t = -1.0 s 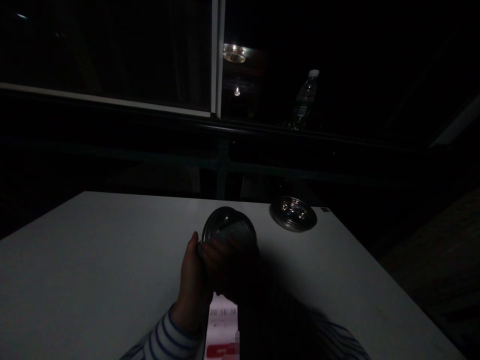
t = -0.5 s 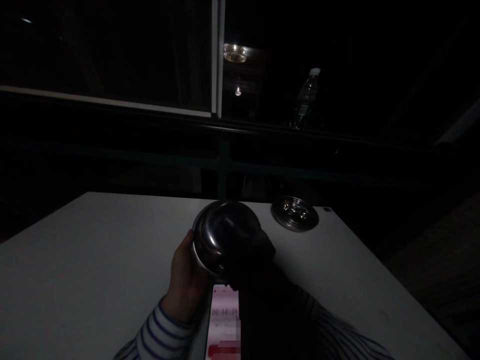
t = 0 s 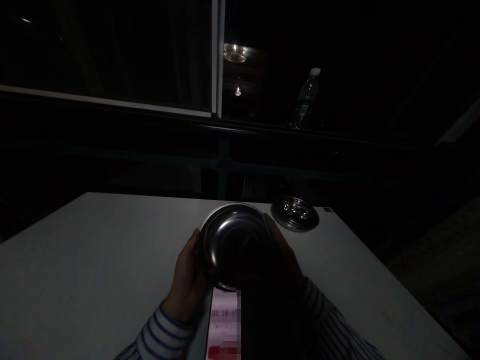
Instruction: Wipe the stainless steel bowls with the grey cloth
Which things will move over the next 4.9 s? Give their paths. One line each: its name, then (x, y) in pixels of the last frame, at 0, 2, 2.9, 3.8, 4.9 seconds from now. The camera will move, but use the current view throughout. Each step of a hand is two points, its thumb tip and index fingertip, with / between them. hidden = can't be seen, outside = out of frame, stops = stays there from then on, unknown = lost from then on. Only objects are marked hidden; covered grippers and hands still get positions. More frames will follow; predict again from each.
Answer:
stainless steel bowl: (235, 246) (236, 239) (229, 233) (239, 220) (238, 223)
grey cloth: hidden (245, 236) (270, 218) (255, 203) (252, 205)
left hand: (205, 233)/(214, 231) (211, 224)/(224, 221) (205, 219)/(213, 222) (223, 204)/(229, 209) (222, 205)/(229, 209)
right hand: (268, 243)/(265, 216) (221, 269)/(212, 250) (275, 206)/(270, 204) (252, 214)/(250, 202) (245, 221)/(244, 210)

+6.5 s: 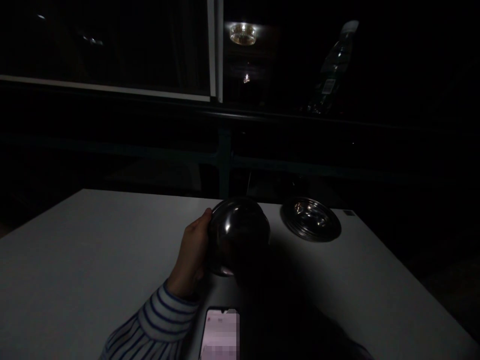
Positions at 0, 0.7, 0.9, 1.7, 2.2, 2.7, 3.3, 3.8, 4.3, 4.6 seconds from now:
stainless steel bowl: (238, 235) (236, 230) (236, 230) (229, 222) (222, 214) (219, 211) (215, 210) (221, 211) (218, 211) (223, 211)
grey cloth: (249, 243) (245, 233) (244, 232) (239, 230) (235, 233) (238, 236) (238, 237) (233, 234) (231, 236) (229, 229)
left hand: (217, 210)/(222, 224) (208, 208)/(217, 219) (207, 208)/(216, 220) (195, 209)/(207, 214) (186, 212)/(202, 207) (182, 211)/(197, 206) (178, 212)/(194, 205) (183, 210)/(198, 207) (182, 212)/(198, 205) (186, 215)/(200, 209)
right hand: (238, 249)/(227, 238) (233, 247)/(224, 232) (229, 251)/(221, 235) (220, 258)/(218, 240) (215, 264)/(213, 244) (216, 265)/(214, 244) (216, 264)/(215, 245) (218, 257)/(217, 239) (214, 262)/(214, 241) (213, 258)/(207, 239)

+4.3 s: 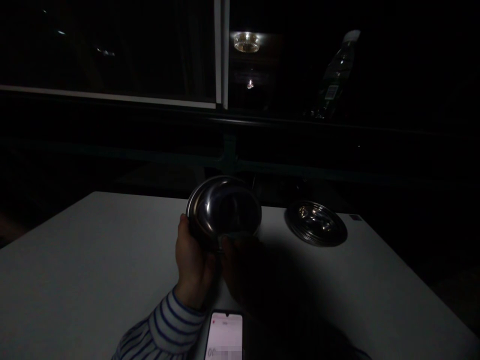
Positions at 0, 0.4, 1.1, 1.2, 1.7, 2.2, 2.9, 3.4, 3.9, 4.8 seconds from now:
grey cloth: (236, 238) (234, 232) (234, 238) (243, 236) (248, 234) (238, 236) (240, 238) (249, 227) (245, 235) (251, 224)
left hand: (190, 214)/(204, 208) (193, 217)/(206, 212) (186, 215)/(202, 205) (183, 214)/(199, 203) (182, 214)/(197, 202) (174, 213)/(192, 202) (178, 211)/(193, 200) (178, 210)/(192, 200) (175, 210)/(192, 202) (182, 209)/(196, 200)
right hand: (220, 264)/(220, 243) (219, 260)/(213, 241) (224, 258)/(219, 243) (227, 257)/(222, 242) (235, 253)/(228, 239) (231, 253)/(223, 238) (235, 250)/(229, 236) (241, 245)/(235, 232) (241, 248)/(236, 232) (245, 243)/(240, 227)

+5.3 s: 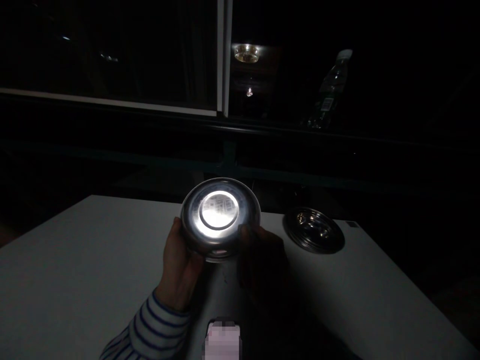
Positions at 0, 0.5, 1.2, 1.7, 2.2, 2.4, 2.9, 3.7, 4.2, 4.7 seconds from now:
stainless steel bowl: (221, 218) (221, 219) (223, 221) (221, 223) (218, 221) (223, 227) (231, 244) (235, 246) stops
grey cloth: (251, 232) (242, 242) (248, 235) (254, 231) (248, 242) (262, 224) (258, 225) (255, 231) (244, 244) (255, 227)
right hand: (243, 251)/(240, 232) (240, 255)/(234, 239) (250, 253)/(246, 234) (251, 253)/(246, 232) (248, 256)/(243, 234) (258, 246)/(256, 223) (259, 243)/(254, 224) (247, 251)/(241, 234) (235, 258)/(229, 244) (244, 252)/(242, 232)

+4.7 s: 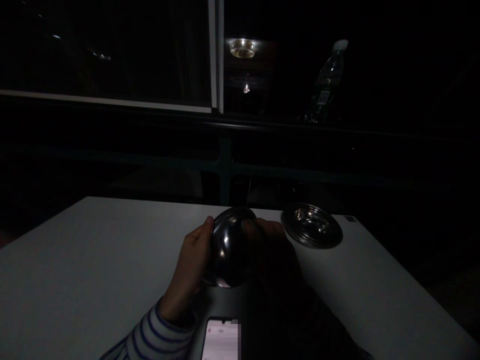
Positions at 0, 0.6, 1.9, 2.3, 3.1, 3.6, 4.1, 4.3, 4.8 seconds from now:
grey cloth: (251, 225) (240, 241) (236, 247) (231, 249) (239, 250) (251, 229) (253, 222) (247, 232) (234, 247)
left hand: (217, 217)/(222, 238) (216, 217)/(223, 234) (206, 215)/(217, 225) (205, 215)/(215, 224) (210, 215)/(220, 228) (212, 216)/(221, 229) (218, 218)/(221, 238) (221, 219)/(222, 240) (213, 216)/(219, 232)
right hand: (241, 250)/(238, 230) (227, 260)/(220, 244) (227, 263)/(215, 249) (227, 267)/(212, 255) (226, 263)/(226, 245) (243, 249)/(237, 232) (244, 248)/(240, 228) (238, 251)/(235, 232) (222, 268)/(210, 257)

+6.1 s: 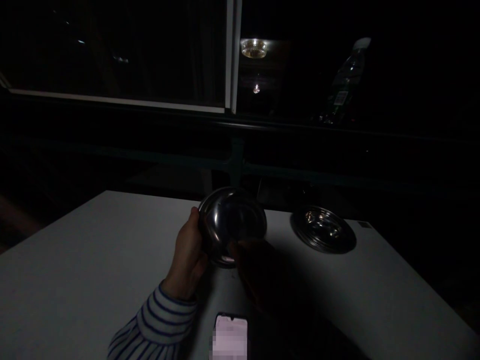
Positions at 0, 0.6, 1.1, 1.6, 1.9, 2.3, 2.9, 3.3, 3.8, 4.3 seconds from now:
stainless steel bowl: (233, 226) (243, 242) (239, 241) (239, 250) (234, 240) (234, 241) (238, 244) (235, 236) (231, 229) (229, 227)
grey cloth: (246, 243) (268, 223) (265, 226) (264, 224) (266, 223) (269, 223) (266, 220) (267, 220) (263, 226) (263, 230)
left hand: (200, 208)/(214, 213) (221, 212)/(229, 226) (219, 211)/(226, 226) (224, 212)/(231, 226) (212, 208)/(223, 220) (212, 209)/(223, 219) (214, 210)/(224, 219) (207, 209)/(216, 215) (200, 208)/(208, 212) (199, 207)/(205, 210)
right hand: (244, 265)/(231, 247) (266, 240)/(263, 221) (262, 242)/(256, 225) (260, 246)/(256, 223) (266, 243)/(260, 224) (267, 244)/(261, 224) (268, 245)/(258, 226) (268, 242)/(260, 223) (265, 245)/(258, 227) (263, 248)/(256, 228)

